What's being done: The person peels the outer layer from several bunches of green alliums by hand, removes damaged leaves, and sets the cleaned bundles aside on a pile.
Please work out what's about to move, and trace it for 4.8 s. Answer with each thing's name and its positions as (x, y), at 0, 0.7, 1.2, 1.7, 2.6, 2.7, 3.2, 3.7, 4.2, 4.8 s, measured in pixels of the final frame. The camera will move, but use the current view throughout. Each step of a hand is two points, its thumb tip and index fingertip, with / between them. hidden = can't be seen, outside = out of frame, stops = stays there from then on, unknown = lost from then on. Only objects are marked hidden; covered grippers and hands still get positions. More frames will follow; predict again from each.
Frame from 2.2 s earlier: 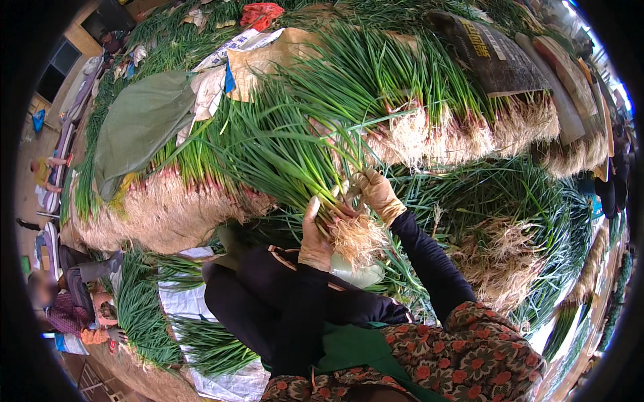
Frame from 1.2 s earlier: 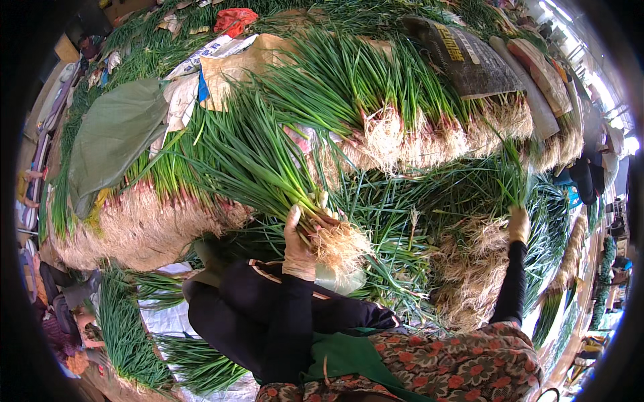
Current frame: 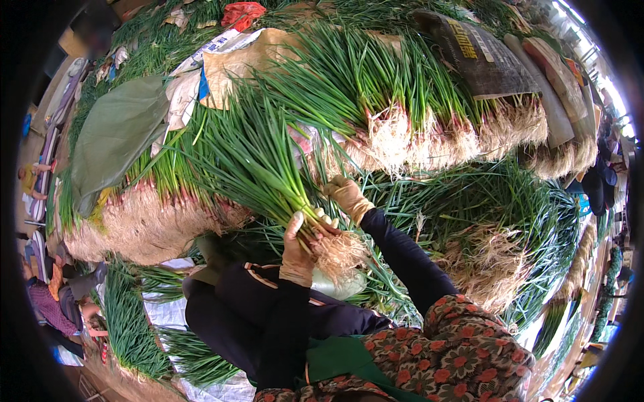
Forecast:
large bunch of green onions: (282, 191) (286, 186) (283, 187) (273, 190) (306, 165) (260, 192) (280, 185) stops
left hand: (300, 208)/(319, 206) (304, 206)/(321, 202) (299, 204)/(317, 208) (281, 211)/(304, 199) (299, 205)/(314, 198) (281, 212)/(299, 204) (301, 210)/(320, 203) (290, 209)/(314, 205) (291, 213)/(309, 206) (301, 211)/(317, 209)
right hand: (325, 189)/(325, 187) (342, 219)/(332, 213) (330, 196)/(328, 196) (328, 211)/(329, 196) (369, 139)/(367, 128) (351, 145)/(349, 134) (334, 213)/(338, 207) (312, 188)/(309, 199) (324, 188)/(313, 194) (319, 195)/(322, 190)

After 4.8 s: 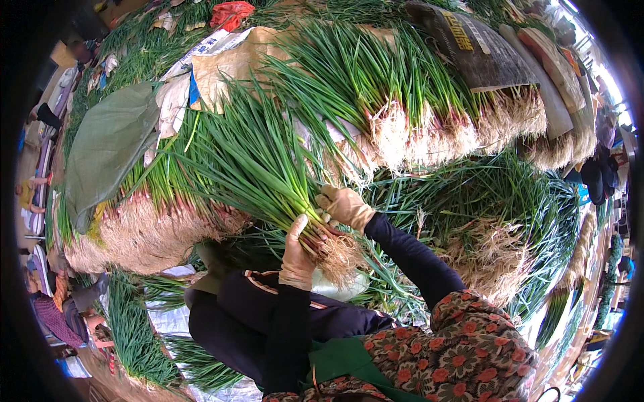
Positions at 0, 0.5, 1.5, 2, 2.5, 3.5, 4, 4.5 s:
large bunch of green onions: (282, 191) (284, 189) (277, 193) (281, 191) (259, 197) (272, 186) (272, 186) (260, 196)
small handful of green onions: (324, 141) (330, 139) (332, 139) (342, 137) (518, 213) hidden hidden hidden
handful of green onions with roots: hidden hidden hidden hidden hidden (365, 94) (336, 134) (336, 134)
left hand: (302, 213)/(318, 210) (293, 209)/(313, 198) (289, 211)/(314, 199) (296, 209)/(319, 199) (264, 220)/(284, 201) (288, 210)/(306, 198) (290, 210)/(311, 204) (276, 219)/(294, 210)
right hand: (320, 195)/(322, 190) (348, 156)/(354, 155) (354, 160)/(359, 156) (361, 160)/(359, 157) (504, 217)/(511, 211) (375, 111)/(383, 98) (334, 213)/(330, 204) (307, 164)/(295, 174)

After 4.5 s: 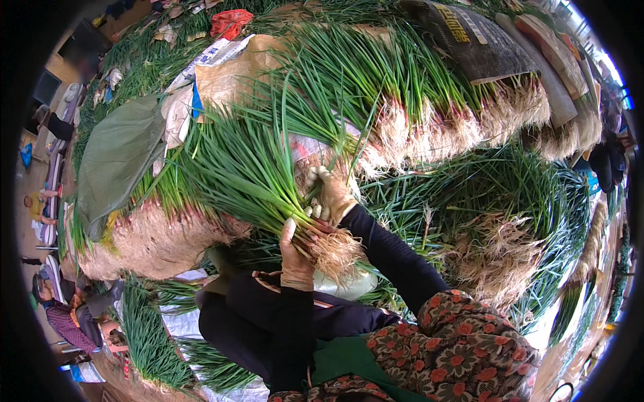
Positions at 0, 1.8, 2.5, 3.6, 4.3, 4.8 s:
large bunch of green onions: (272, 195) (284, 190) (293, 192) (295, 191) (289, 190) (289, 193)
handful of green onions with roots: (332, 133) (332, 133) (345, 135) (340, 135) (341, 127) (341, 147)
left hand: (288, 217)/(306, 208) (302, 209)/(325, 212) (315, 212)/(329, 215) (312, 210)/(330, 208) (303, 212)/(326, 201) (309, 210)/(330, 204)
right hand: (319, 162)/(308, 173) (352, 212)/(341, 213) (352, 172)/(355, 169) (343, 182)/(339, 185) (356, 145)/(366, 129) (355, 159)/(355, 159)

